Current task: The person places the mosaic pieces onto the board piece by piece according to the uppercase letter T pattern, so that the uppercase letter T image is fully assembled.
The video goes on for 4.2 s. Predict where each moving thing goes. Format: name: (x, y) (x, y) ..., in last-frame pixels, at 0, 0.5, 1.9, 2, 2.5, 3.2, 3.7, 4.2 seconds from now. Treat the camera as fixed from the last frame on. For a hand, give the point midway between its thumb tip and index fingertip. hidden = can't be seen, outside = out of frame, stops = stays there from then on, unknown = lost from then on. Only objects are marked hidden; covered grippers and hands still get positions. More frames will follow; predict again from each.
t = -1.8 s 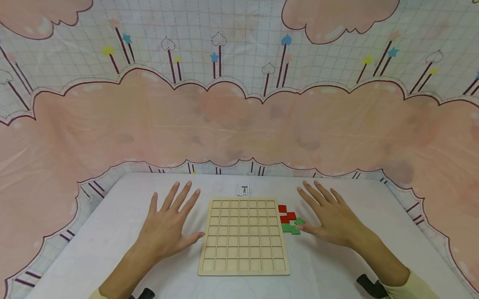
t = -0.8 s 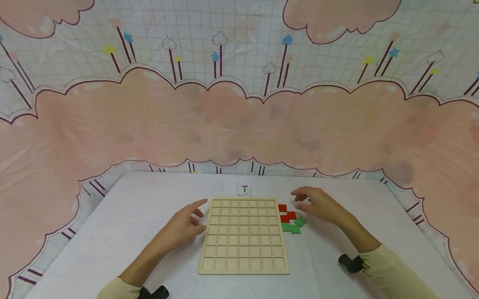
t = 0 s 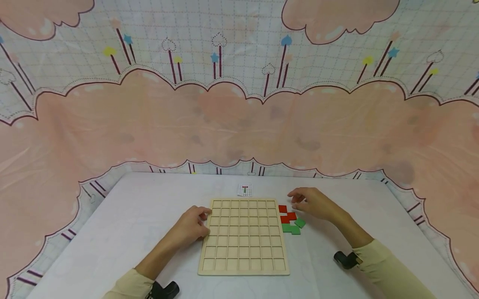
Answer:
red square tile: (283, 208) (283, 208) (284, 206) (284, 206) (283, 203) (277, 200) (269, 201) (259, 202)
right hand: (285, 202) (279, 206) (280, 208) (280, 208) (279, 207) (272, 204) (264, 204) (254, 204)

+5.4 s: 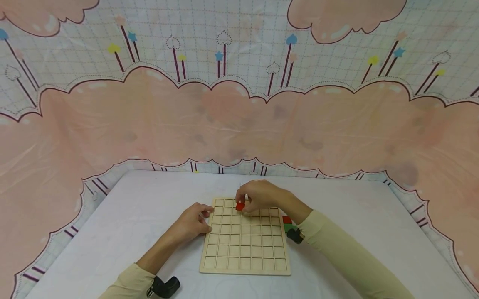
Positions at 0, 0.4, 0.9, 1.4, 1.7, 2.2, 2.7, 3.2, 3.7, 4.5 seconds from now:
right hand: (234, 209) (232, 211) (231, 210) (241, 207) (250, 208) (264, 212) (275, 212) (284, 215) (290, 216) (291, 216)

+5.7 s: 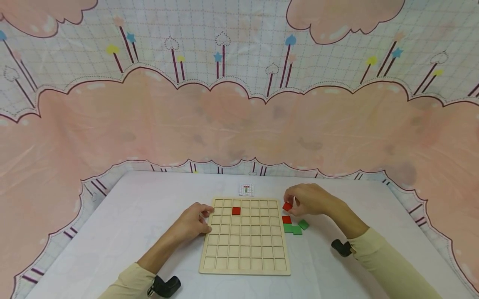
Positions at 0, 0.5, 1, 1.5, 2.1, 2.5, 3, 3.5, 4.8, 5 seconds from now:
red square tile: (287, 207) (280, 205) (272, 204) (265, 204) (257, 205) (252, 206) (248, 209) stops
right hand: (283, 210) (275, 209) (267, 207) (260, 207) (251, 208) (246, 208) (243, 210) stops

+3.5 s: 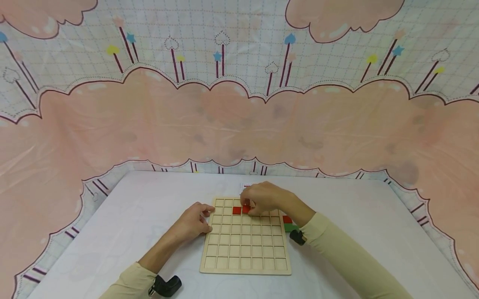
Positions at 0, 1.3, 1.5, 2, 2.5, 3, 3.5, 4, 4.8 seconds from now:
right hand: (242, 211) (242, 211) (243, 211) (250, 211) (264, 213) (276, 215) (283, 218) stops

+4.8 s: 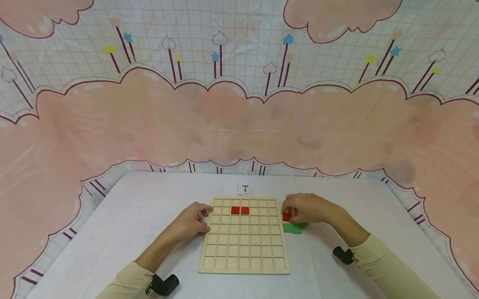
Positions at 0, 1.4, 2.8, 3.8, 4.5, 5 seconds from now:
red square tile: (287, 217) (285, 212) (264, 208) (256, 210) stops
right hand: (282, 218) (281, 216) (259, 212) (251, 212) (248, 211) (259, 209)

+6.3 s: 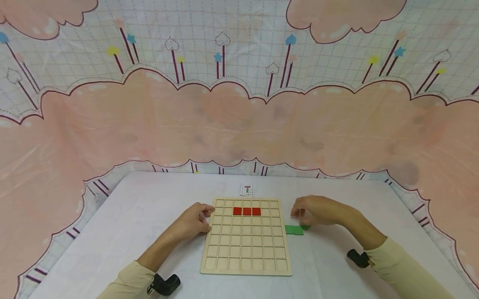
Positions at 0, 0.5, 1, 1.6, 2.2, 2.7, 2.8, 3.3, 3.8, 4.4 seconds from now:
green square tile: (305, 227) (305, 224) (305, 223) (305, 223) (306, 222) (305, 219) (303, 218) (295, 216) (285, 215) (272, 214)
right hand: (292, 220) (300, 222) (300, 222) (301, 223) (302, 223) (301, 220) (300, 219) (291, 218) (279, 217) (268, 216)

